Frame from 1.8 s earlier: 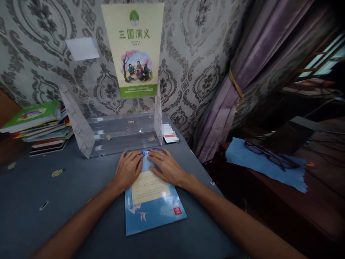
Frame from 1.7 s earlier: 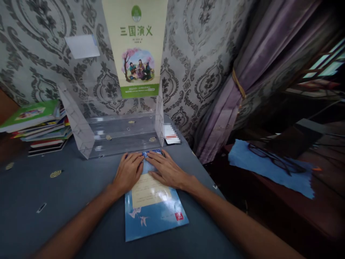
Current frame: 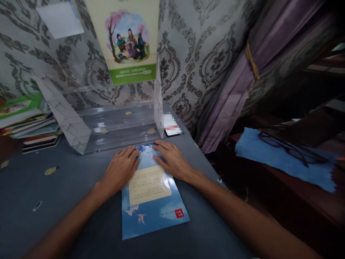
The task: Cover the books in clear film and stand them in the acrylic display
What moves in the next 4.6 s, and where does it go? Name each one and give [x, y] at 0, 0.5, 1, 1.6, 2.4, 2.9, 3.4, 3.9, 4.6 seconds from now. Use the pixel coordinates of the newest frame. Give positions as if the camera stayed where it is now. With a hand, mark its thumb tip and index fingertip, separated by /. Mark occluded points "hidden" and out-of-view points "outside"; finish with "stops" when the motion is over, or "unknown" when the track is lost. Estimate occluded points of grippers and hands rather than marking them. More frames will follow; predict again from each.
left hand: [138, 159]/[139, 151] [152, 155]/[158, 149] [155, 155]/[162, 149] [160, 183]/[172, 177] [158, 183]/[171, 178] [164, 201]/[178, 198] [162, 217]/[184, 218] [168, 234]/[183, 226] [138, 249]/[158, 237]
right hand: [155, 156]/[151, 147] [165, 146]/[155, 140] [165, 147]/[156, 140] [159, 152]/[154, 145] [176, 172]/[161, 163] [175, 174]/[162, 166] [177, 194]/[166, 178] [181, 217]/[170, 192] [181, 218]/[170, 193]

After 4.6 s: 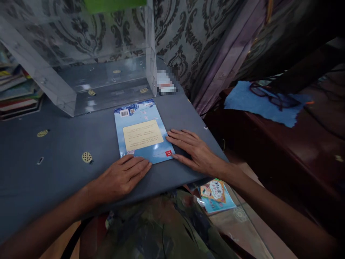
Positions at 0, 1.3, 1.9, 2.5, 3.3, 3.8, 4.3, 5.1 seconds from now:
blue paperback storybook: [143, 133] [143, 133] [143, 133] [145, 137] [149, 155] [137, 178] [141, 153] [147, 150]
left hand: [138, 175]/[153, 166] [115, 183]/[128, 174] [112, 184]/[129, 174] [117, 177]/[130, 166] [127, 183]/[122, 153] [109, 167]/[116, 151] unknown
right hand: [172, 155]/[163, 138] [132, 177]/[116, 166] [125, 137]/[113, 130] [142, 113]/[137, 107] [164, 167]/[167, 134] [170, 208]/[159, 192] [174, 165]/[171, 173] [173, 157]/[168, 169]

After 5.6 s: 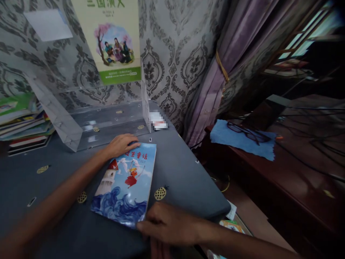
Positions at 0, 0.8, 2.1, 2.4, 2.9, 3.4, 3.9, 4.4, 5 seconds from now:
blue paperback storybook: [128, 181] [118, 166] [122, 163] stops
left hand: [140, 144]/[138, 145] [149, 161]/[148, 158] [150, 164]/[148, 160] [150, 164]/[148, 160] [151, 165]/[148, 160] [150, 165]/[147, 161] stops
right hand: [133, 226]/[148, 244] [136, 194]/[135, 204] [159, 160]/[153, 155] [156, 162]/[151, 158] [155, 162]/[152, 161] [157, 162]/[151, 161] stops

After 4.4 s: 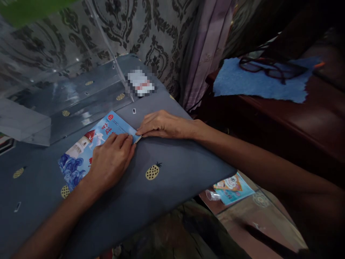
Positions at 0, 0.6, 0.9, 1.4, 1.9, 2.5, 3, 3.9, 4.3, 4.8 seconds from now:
right hand: [142, 137]/[136, 140] [142, 136]/[135, 138] [143, 138]/[135, 139] [143, 137]/[134, 137] [143, 137]/[135, 137] [146, 138]/[136, 133] [151, 144]/[138, 142] [152, 143]/[141, 143] stops

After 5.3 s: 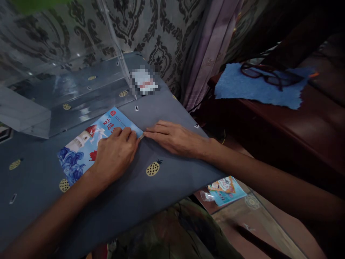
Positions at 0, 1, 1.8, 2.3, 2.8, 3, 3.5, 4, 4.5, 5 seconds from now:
blue paperback storybook: [95, 146] [96, 146] [95, 146] [95, 146] [97, 147] [101, 151] [108, 157] [106, 160] stops
left hand: [138, 139]/[133, 139] [137, 139]/[133, 139] [137, 139]/[132, 139] [137, 139]/[133, 139] [133, 141]/[132, 140] [102, 140]/[106, 132] [86, 158]/[87, 151] [114, 143]/[118, 138] [121, 130]/[134, 121] [122, 129]/[135, 121]
right hand: [155, 140]/[141, 138] [155, 140]/[145, 142] [155, 140]/[142, 140] [155, 140]/[143, 138] [154, 142]/[142, 138] [153, 146]/[142, 139] [144, 138]/[139, 128] [137, 125]/[131, 119] [140, 124]/[130, 119] [142, 124]/[132, 118]

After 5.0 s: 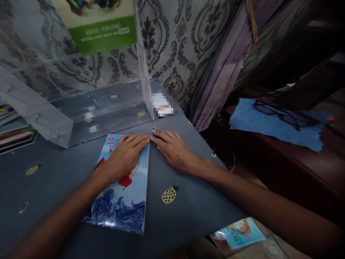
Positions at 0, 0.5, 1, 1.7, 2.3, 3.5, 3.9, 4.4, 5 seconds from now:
blue paperback storybook: [122, 178] [122, 178] [122, 178] [122, 178] [121, 178] [119, 169] [118, 167] stops
left hand: [139, 148]/[152, 141] [139, 148]/[148, 144] [140, 147]/[147, 141] [140, 151]/[149, 145] [137, 150]/[139, 140] [133, 147]/[138, 139] [146, 212]/[148, 185] [143, 211]/[150, 195] [142, 213]/[146, 195]
right hand: [159, 145]/[148, 138] [157, 145]/[146, 137] [156, 142]/[145, 135] [157, 148]/[142, 140] [150, 149]/[138, 140] [142, 140]/[132, 135] [140, 144]/[132, 137] [152, 197]/[141, 193] [155, 208]/[145, 205]

